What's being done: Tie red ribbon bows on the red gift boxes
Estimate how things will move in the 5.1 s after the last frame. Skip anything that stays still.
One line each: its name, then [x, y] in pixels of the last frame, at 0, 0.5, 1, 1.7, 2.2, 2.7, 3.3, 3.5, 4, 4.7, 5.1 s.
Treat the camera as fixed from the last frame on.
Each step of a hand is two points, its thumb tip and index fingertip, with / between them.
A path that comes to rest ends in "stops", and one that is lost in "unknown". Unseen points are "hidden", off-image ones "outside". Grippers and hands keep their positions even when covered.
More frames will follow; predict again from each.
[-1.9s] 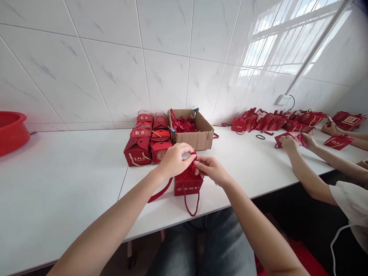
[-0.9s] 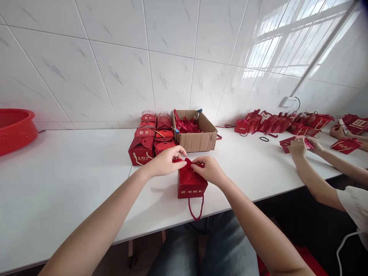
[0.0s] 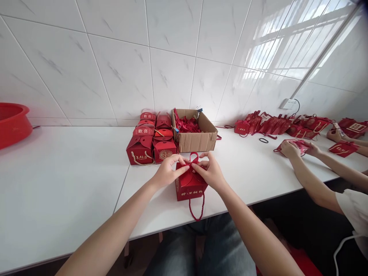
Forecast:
red satin ribbon: [191, 163] [190, 166] [190, 165] [188, 164] [189, 171] stops
left hand: [189, 166]/[184, 168] [191, 167]/[190, 164] [189, 166]/[191, 164] [190, 171]/[187, 169] [187, 171]/[188, 171] [185, 170]/[187, 170] [186, 168]/[188, 169] [186, 168]/[187, 168] [184, 165]/[185, 165] [186, 166]/[187, 163] [185, 168]/[187, 163]
right hand: [193, 164]/[198, 160] [189, 170]/[189, 166] [192, 167]/[190, 169] [190, 165]/[186, 172] [198, 165]/[197, 159] [200, 176]/[201, 176] [193, 165]/[191, 166] [185, 170]/[186, 167] [193, 168]/[191, 167] [195, 169]/[192, 169] [203, 167]/[189, 172]

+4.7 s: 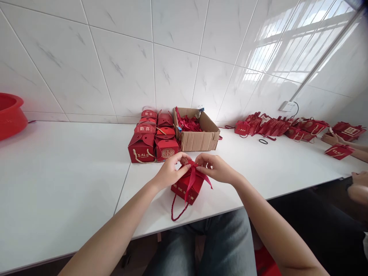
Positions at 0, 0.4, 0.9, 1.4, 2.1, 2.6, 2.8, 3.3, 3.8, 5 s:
left hand: [190, 165]/[191, 161] [189, 166]/[191, 162] [188, 163]/[190, 160] [190, 163]/[190, 165] [194, 166]/[190, 171] [192, 161]/[188, 170] [194, 164]/[185, 169] [195, 167]/[187, 166] stops
right hand: [199, 168]/[196, 168] [207, 166]/[193, 171] [206, 172]/[189, 175] [205, 172]/[192, 162] [199, 169]/[204, 172] [191, 169]/[208, 171] [191, 173]/[209, 171] [196, 166]/[205, 167] [198, 168]/[204, 166] [192, 170]/[204, 168]

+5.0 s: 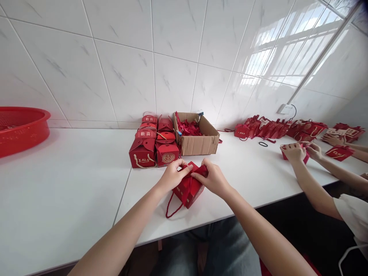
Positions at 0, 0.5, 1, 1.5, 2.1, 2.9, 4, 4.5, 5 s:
red gift box with gold lettering: [189, 186] [189, 189] [189, 190] [189, 190] [189, 191] [189, 191] [185, 197] [182, 197] [184, 193]
red satin ribbon: [191, 173] [192, 174] [191, 177] [192, 178] [191, 179] [191, 178] [189, 185] [187, 183] [189, 175]
left hand: [194, 165]/[188, 171] [192, 168]/[184, 177] [195, 170]/[187, 176] [191, 169]/[187, 178] [192, 168]/[188, 179] [194, 170]/[184, 180] [194, 175]/[179, 183] [192, 169]/[178, 178] [191, 169]/[177, 178]
right hand: [193, 174]/[206, 172] [193, 169]/[206, 172] [191, 177]/[206, 174] [191, 177]/[206, 174] [189, 178]/[206, 176] [190, 177]/[208, 177] [188, 182]/[203, 185] [188, 180]/[206, 182] [194, 173]/[210, 181]

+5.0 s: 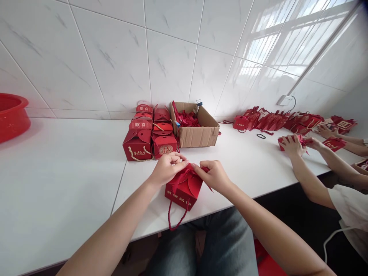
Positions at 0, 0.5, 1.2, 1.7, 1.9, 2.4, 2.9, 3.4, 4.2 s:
red gift box with gold lettering: [184, 188] [184, 184] [185, 182] [190, 180] [189, 180] [228, 163] [259, 132] stops
red satin ribbon: [189, 168] [190, 166] [191, 168] [197, 166] [198, 166] [238, 155] [269, 128] stops
red gift box with round gold emblem: [164, 146] [164, 146] [164, 146] [164, 146] [164, 146] [164, 146] [164, 146] [164, 146] [177, 158]
left hand: [190, 162]/[175, 171] [192, 164]/[179, 170] [193, 168]/[186, 166] [196, 166]/[189, 155] [195, 165]/[189, 152] [190, 161]/[186, 155] [196, 183]/[194, 173] [189, 168]/[185, 154] [182, 161]/[183, 155]
right hand: [193, 165]/[210, 174] [193, 161]/[210, 170] [195, 160]/[211, 169] [212, 173]/[211, 167] [205, 191]/[214, 160] [226, 174]/[252, 160] unknown

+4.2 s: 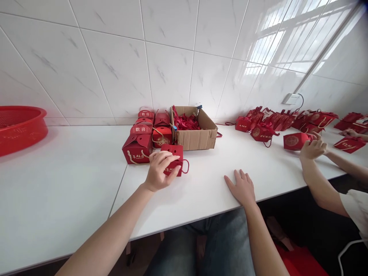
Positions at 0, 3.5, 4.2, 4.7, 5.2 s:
red gift box with round gold emblem: [171, 160] [188, 160] stops
red satin ribbon: hidden [235, 153] [212, 167] stops
left hand: [177, 164]/[177, 158] [189, 169]/[175, 153] stops
right hand: [226, 176]/[236, 170] [233, 111]/[225, 117] [197, 148]/[207, 144] [192, 151]/[196, 150] [195, 152]/[193, 153]

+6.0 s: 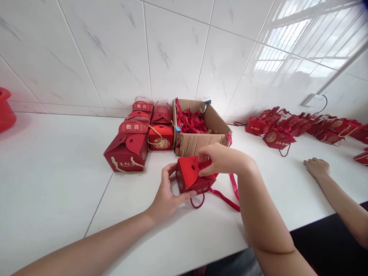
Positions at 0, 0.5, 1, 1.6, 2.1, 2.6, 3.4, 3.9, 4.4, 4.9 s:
red satin ribbon: [231, 199] [232, 201] [234, 202] [236, 203] [256, 145] [276, 158] [223, 190] [218, 186] stops
left hand: [194, 190]/[179, 165] [194, 191]/[179, 166] [194, 191]/[180, 165] [194, 190]/[179, 165] [193, 191]/[177, 164] [211, 176]/[194, 155] [192, 175]/[182, 165] [185, 168]/[180, 159] [180, 164]/[180, 162] [181, 159]/[180, 165]
right hand: [202, 174]/[205, 167] [213, 167]/[196, 156] [215, 160]/[213, 165] [215, 159]/[219, 166] [348, 106]/[360, 93] outside [204, 154]/[200, 153] [186, 152]/[182, 147] [185, 154]/[182, 151] [185, 152]/[181, 151]

